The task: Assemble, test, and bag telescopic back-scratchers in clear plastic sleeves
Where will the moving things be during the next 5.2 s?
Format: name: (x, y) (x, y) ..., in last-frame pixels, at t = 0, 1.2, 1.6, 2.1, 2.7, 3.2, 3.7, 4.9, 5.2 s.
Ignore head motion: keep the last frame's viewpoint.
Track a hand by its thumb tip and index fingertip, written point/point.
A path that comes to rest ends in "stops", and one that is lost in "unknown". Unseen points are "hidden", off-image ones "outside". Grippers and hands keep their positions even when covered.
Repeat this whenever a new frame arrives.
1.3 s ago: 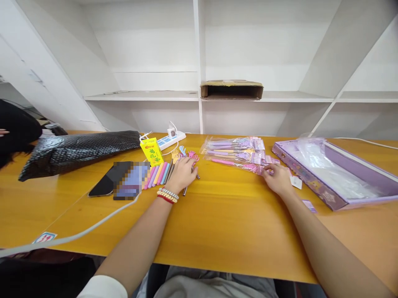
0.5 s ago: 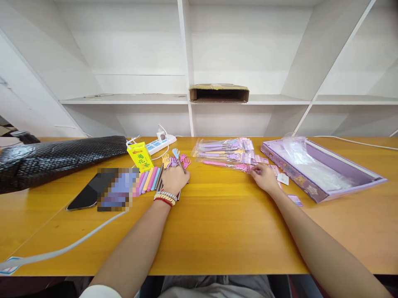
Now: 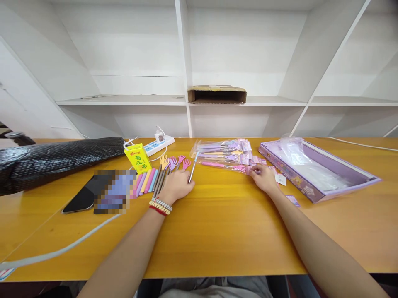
blue-claw telescopic back-scratcher: (193, 167) (224, 173) (235, 172) (242, 169) (218, 183) (217, 184) (217, 181) (240, 182) (236, 182)
left hand: (191, 180)/(187, 182) (212, 186)/(212, 180) (225, 204)/(229, 185) (222, 205)/(223, 192) (208, 185)/(209, 172) (202, 181)/(208, 179) (200, 178)/(203, 173) (226, 198)/(222, 196) (217, 189)/(217, 189)
right hand: (251, 171)/(250, 173) (238, 174)/(232, 175) (233, 178)/(232, 181) (244, 167)/(240, 170) (229, 191)/(226, 191) (229, 191)/(226, 192) (231, 191)/(230, 193) (228, 183)/(234, 184) (238, 173)/(233, 180)

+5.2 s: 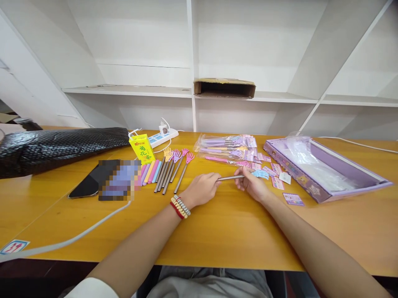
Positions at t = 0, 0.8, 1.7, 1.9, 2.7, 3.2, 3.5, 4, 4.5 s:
blue-claw telescopic back-scratcher: (241, 176) (247, 163) (251, 168) (239, 176) (240, 176) (238, 174) (235, 177) (179, 167) (170, 168)
left hand: (221, 183)/(220, 183) (190, 158)/(183, 168) (199, 166)/(186, 172) (220, 184)/(207, 178) (173, 161)/(173, 162) (166, 160)/(164, 163) (224, 187)/(223, 185) (180, 162)/(176, 167) (188, 168)/(182, 169)
right hand: (243, 167)/(237, 175) (301, 150)/(294, 161) (298, 154)/(287, 159) (256, 163)/(243, 168) (248, 163)/(229, 172) (235, 176)/(232, 174) (231, 181)/(226, 180) (231, 175)/(226, 176) (231, 176)/(225, 179)

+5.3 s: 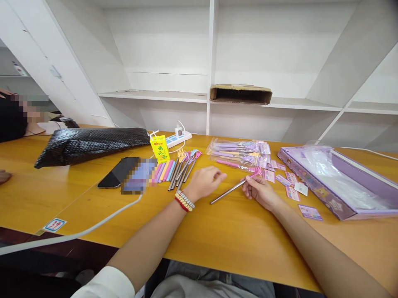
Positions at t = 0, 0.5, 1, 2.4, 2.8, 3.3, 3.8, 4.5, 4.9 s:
pink-claw telescopic back-scratcher: (236, 186) (238, 190) (238, 190) (240, 187) (247, 180) (253, 171) (249, 172) (248, 175) (242, 175)
left hand: (223, 175)/(220, 176) (173, 162)/(166, 164) (174, 161)/(168, 164) (220, 175)/(222, 170) (226, 178)/(222, 181) (220, 175)/(217, 178) (222, 177)/(217, 178) (221, 180)/(223, 176) (218, 176)/(215, 178)
right hand: (247, 178)/(245, 185) (246, 178)/(246, 187) (246, 177)/(246, 188) (248, 178)/(246, 181) (258, 175)/(255, 175) (269, 169)/(266, 171) (264, 171)/(261, 170) (261, 173)/(256, 173) (263, 170)/(266, 165)

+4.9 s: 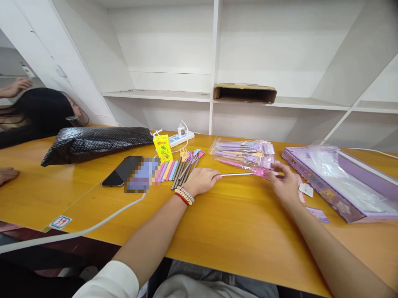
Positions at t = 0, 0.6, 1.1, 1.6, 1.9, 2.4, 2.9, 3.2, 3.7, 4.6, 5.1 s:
pink-claw telescopic back-scratcher: (246, 175) (246, 183) (245, 184) (249, 190) (240, 182) (238, 180) (238, 185) (234, 179) (234, 185) (228, 183) (227, 187)
pink handle grip: (216, 176) (224, 182) (222, 181) (232, 189) (218, 178) (218, 177) (227, 184) (221, 177) (223, 184) (211, 182) (209, 188)
left hand: (221, 176)/(218, 178) (232, 185)/(226, 183) (231, 185)/(217, 184) (240, 192)/(226, 189) (227, 181)/(213, 181) (226, 181)/(212, 180) (237, 187)/(220, 188) (228, 183)/(218, 180) (228, 188)/(217, 186) (238, 186)/(229, 186) (241, 190)/(234, 189)
right hand: (268, 170)/(271, 165) (247, 185)/(247, 186) (248, 184)/(249, 186) (241, 190)/(239, 192) (249, 184)/(249, 187) (252, 180)/(251, 182) (247, 183)/(248, 185) (247, 184)/(244, 182) (247, 186)/(246, 190) (252, 178)/(253, 186) (250, 181)/(254, 187)

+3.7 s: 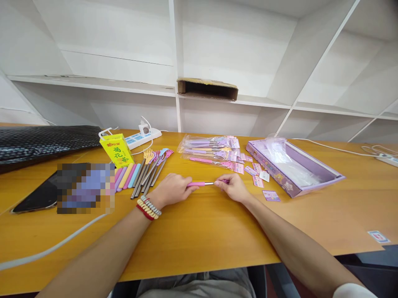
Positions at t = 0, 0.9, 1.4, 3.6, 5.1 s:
pink-claw telescopic back-scratcher: (203, 184) (197, 182) (196, 187) (220, 169) (209, 177)
pink handle grip: (192, 185) (178, 185) (176, 192) (191, 174) hidden
left hand: (197, 187)/(186, 188) (206, 185)/(198, 185) (209, 188)/(204, 188) (194, 175)/(186, 180) (211, 178)/(209, 182)
right hand: (215, 183)/(215, 187) (219, 175)/(221, 182) (217, 177)/(222, 183) (261, 152)/(263, 161) (203, 195)/(204, 195)

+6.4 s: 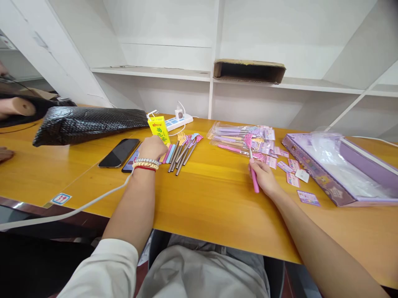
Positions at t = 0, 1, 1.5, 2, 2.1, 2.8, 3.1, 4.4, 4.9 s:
pink-claw telescopic back-scratcher: (252, 163) (253, 163) (250, 165) (237, 172) (236, 172) (246, 152) (230, 157) (222, 139) (218, 143)
pink handle grip: (254, 180) (255, 179) (250, 181) (243, 190) (242, 190) (230, 147) (214, 153) (137, 123) (141, 128)
right hand: (251, 160)/(251, 172) (251, 158)/(249, 170) (250, 160)/(246, 173) (230, 181)/(244, 184) (231, 180)/(244, 184) (265, 154)/(263, 157) (253, 160)/(249, 162) (329, 155)/(323, 152) (314, 157)/(311, 155)

